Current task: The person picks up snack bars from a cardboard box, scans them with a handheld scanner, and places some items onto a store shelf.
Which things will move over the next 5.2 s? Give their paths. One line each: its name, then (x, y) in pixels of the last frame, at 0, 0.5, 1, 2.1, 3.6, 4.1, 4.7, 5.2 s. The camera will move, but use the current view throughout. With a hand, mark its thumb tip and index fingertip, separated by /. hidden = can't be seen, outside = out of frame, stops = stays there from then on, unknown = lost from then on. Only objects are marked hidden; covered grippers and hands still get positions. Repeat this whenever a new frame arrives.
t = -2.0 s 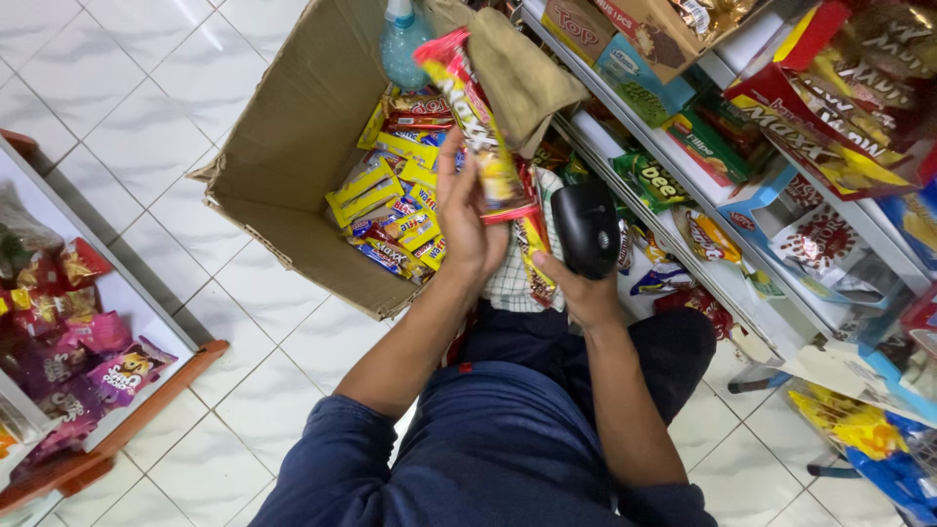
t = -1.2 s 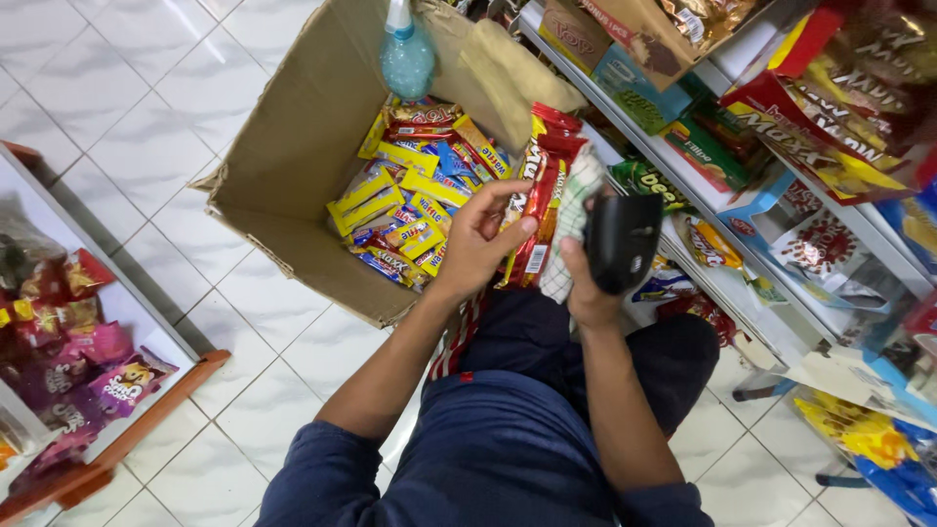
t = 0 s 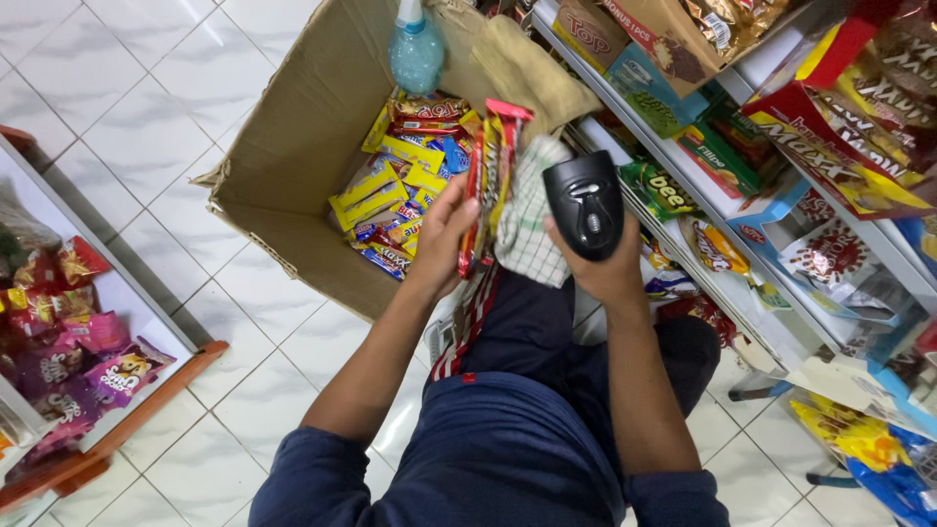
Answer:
black handheld barcode scanner: (586, 203) (583, 189) (604, 267) (630, 304) (776, 362) (723, 330) (706, 312) (720, 304)
red and gold Maxx bars: (490, 187) (469, 162) (541, 192) (599, 220) (684, 249) (657, 228) (642, 208) (640, 225)
left hand: (477, 200)/(489, 169) (457, 181)/(467, 151) (557, 242)/(537, 193) (598, 231)/(608, 234) (630, 286)/(642, 229) (635, 226)/(646, 220) (637, 224)/(649, 202) (640, 240)/(650, 226)
right hand: (549, 224)/(591, 194) (549, 205)/(591, 170) (546, 277)/(569, 245) (590, 317)/(592, 313) (725, 334)/(756, 332) (679, 303)/(708, 305) (661, 290)/(692, 287) (676, 286)/(696, 288)

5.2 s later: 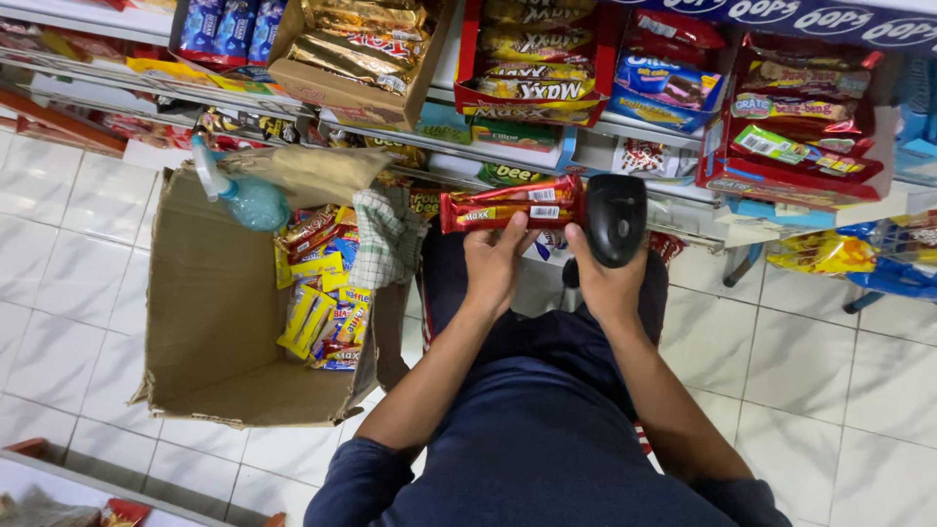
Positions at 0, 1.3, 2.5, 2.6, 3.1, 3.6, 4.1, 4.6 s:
black handheld barcode scanner: (615, 218) (550, 131) (630, 102) (631, 100) (627, 102) (608, 143) (403, 249) (287, 309)
red and gold Maxx bars: (511, 206) (418, 123) (540, 57) stops
left hand: (520, 217)/(523, 199) (477, 149)/(454, 123) (526, 69)/(499, 23) (549, 92)/(546, 35) (538, 109)/(522, 72) (524, 134)/(515, 93) (355, 289)/(339, 267) (317, 327)/(297, 310)
right hand: (571, 230)/(591, 219) (544, 162)/(553, 104) (583, 119)/(589, 108) (583, 115)/(596, 109) (582, 115)/(598, 113) (560, 147)/(575, 133) (376, 284)/(359, 235) (306, 321)/(278, 305)

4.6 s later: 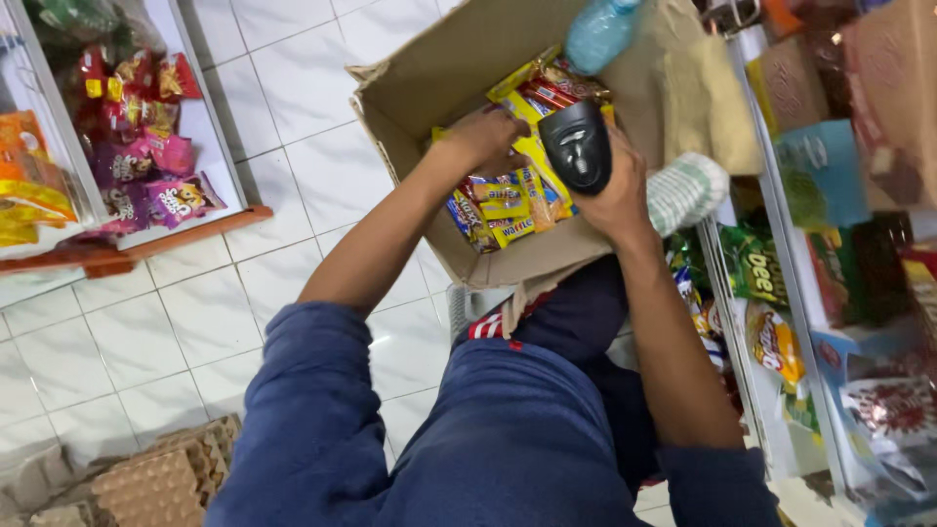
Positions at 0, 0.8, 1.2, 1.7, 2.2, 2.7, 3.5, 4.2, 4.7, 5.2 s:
black handheld barcode scanner: (577, 146) (537, 182) (591, 123) (606, 130) (681, 130) (712, 216) (761, 286) (794, 290) (792, 291) (729, 305)
yellow Waffle bars: hidden hidden (527, 160) (535, 190) (584, 142) (602, 195) (650, 251) (672, 270) (672, 270) (656, 239)
left hand: (521, 164)/(526, 133) (498, 192)/(503, 177) (533, 187)/(548, 179) (542, 202)/(548, 196) (570, 165)/(568, 134) (621, 196)/(634, 168) (658, 257)/(665, 244) (671, 293)/(715, 246) (671, 291)/(714, 251) (655, 258)/(686, 212)
right hand: (568, 171)/(579, 137) (560, 202)/(550, 184) (564, 143)/(580, 137) (576, 152)/(588, 140) (651, 146)/(638, 135) (649, 228)/(668, 205) (703, 262)/(749, 247) (737, 268)/(764, 268) (731, 270)/(762, 269) (685, 314)/(715, 302)

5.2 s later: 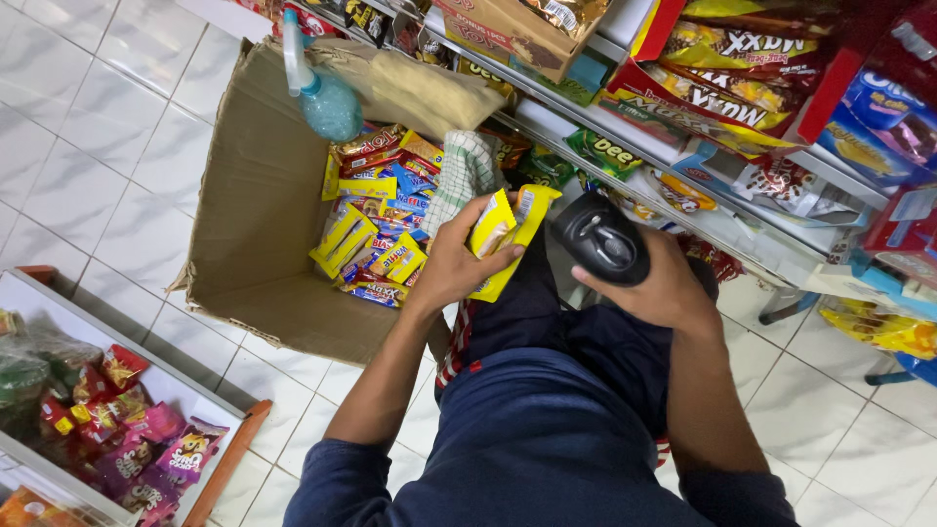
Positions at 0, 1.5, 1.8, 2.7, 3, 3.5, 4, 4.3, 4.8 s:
black handheld barcode scanner: (602, 240) (625, 215) (621, 214) (606, 218) (616, 214) (566, 254) (650, 235) (729, 222) (798, 226)
yellow Waffle bars: (508, 237) (540, 241) (538, 234) (539, 238) (541, 238) (526, 213) (564, 210) (635, 166) (742, 123)
left hand: (520, 252)/(511, 198) (528, 230)/(537, 194) (523, 224)/(525, 203) (551, 268)/(545, 234) (542, 269)/(543, 232) (522, 247)/(522, 210) (561, 236)/(541, 183) (625, 200)/(666, 158) (718, 150)/(798, 121)
right hand: (577, 275)/(592, 244) (571, 234)/(594, 205) (571, 228)/(594, 208) (564, 236)/(579, 220) (570, 222)/(585, 210) (543, 284)/(563, 249) (604, 252)/(614, 231) (669, 221)/(703, 190) (738, 209)/(770, 196)

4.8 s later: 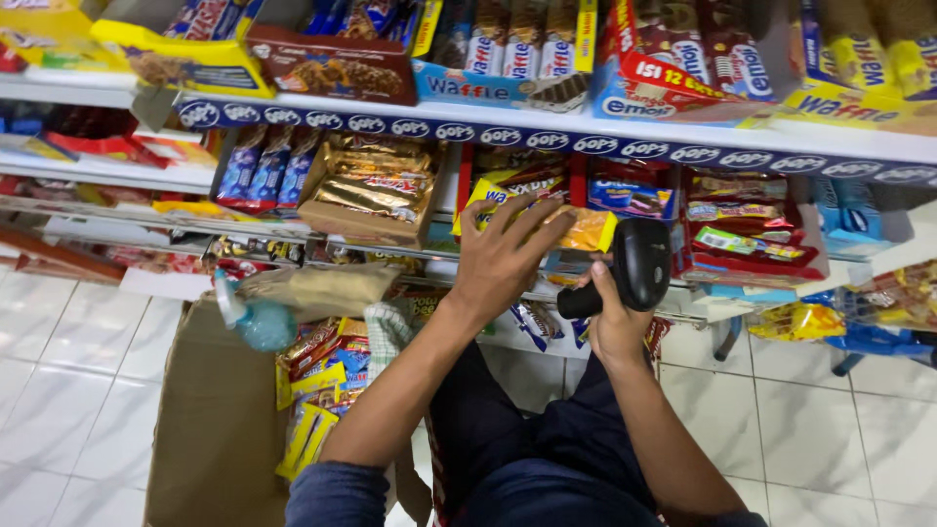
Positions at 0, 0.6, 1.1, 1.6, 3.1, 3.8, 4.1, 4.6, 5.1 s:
black handheld barcode scanner: (640, 263) (679, 260) (910, 297) outside outside outside (691, 238) (556, 258) (416, 348)
yellow Waffle bars: (549, 221) (568, 246) (723, 239) (879, 110) (872, 6) (861, 11) (861, 11) (861, 11) hidden
left hand: (542, 244)/(569, 213) (585, 275)/(601, 262) (786, 270)/(851, 315) outside outside (821, 227)/(867, 195) (605, 259)/(592, 253) (513, 283)/(505, 257) (367, 389)/(357, 378)
right hand: (595, 268)/(612, 250) (649, 280)/(638, 250) (865, 339)/(833, 265) outside outside (863, 192)/(914, 175) (654, 258)/(665, 240) (528, 276)/(539, 264) (399, 375)/(389, 342)

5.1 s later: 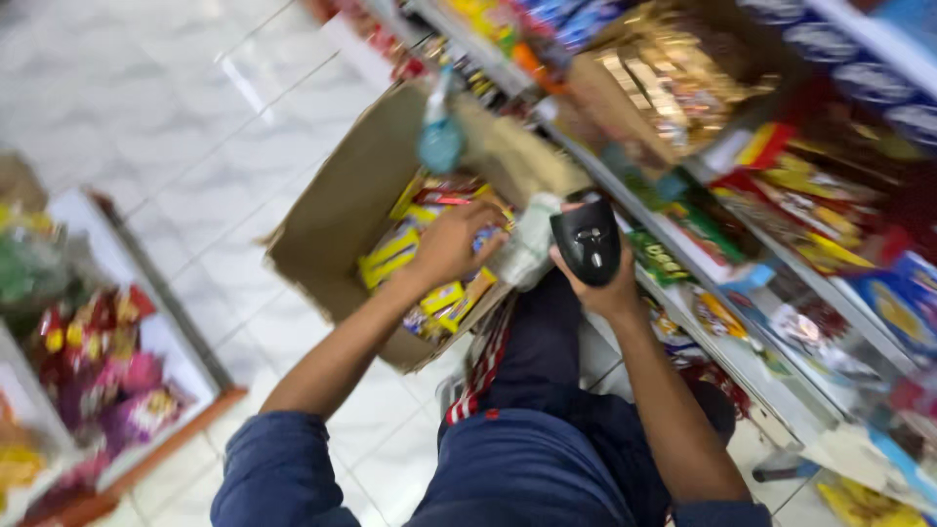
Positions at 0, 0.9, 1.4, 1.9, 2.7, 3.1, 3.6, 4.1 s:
black handheld barcode scanner: (587, 242) (466, 246) (458, 247) (461, 207) (533, 196) (563, 213) (573, 221) (595, 242)
yellow Waffle bars: (388, 255) (386, 245) (399, 257) (435, 241) (480, 229) (496, 238) (479, 252) (509, 256)
left hand: (504, 241)/(502, 226) (414, 247)/(393, 225) (418, 262)/(416, 245) (458, 248)/(448, 237) (450, 204)/(486, 207) (477, 204)/(491, 194) (498, 237)/(492, 223) (529, 246)/(520, 228)
right hand: (552, 251)/(569, 217) (496, 246)/(474, 236) (484, 249)/(467, 241) (475, 218)/(465, 197) (503, 232)/(510, 206) (530, 246)/(536, 214) (533, 238)/(565, 220) (551, 261)/(574, 228)

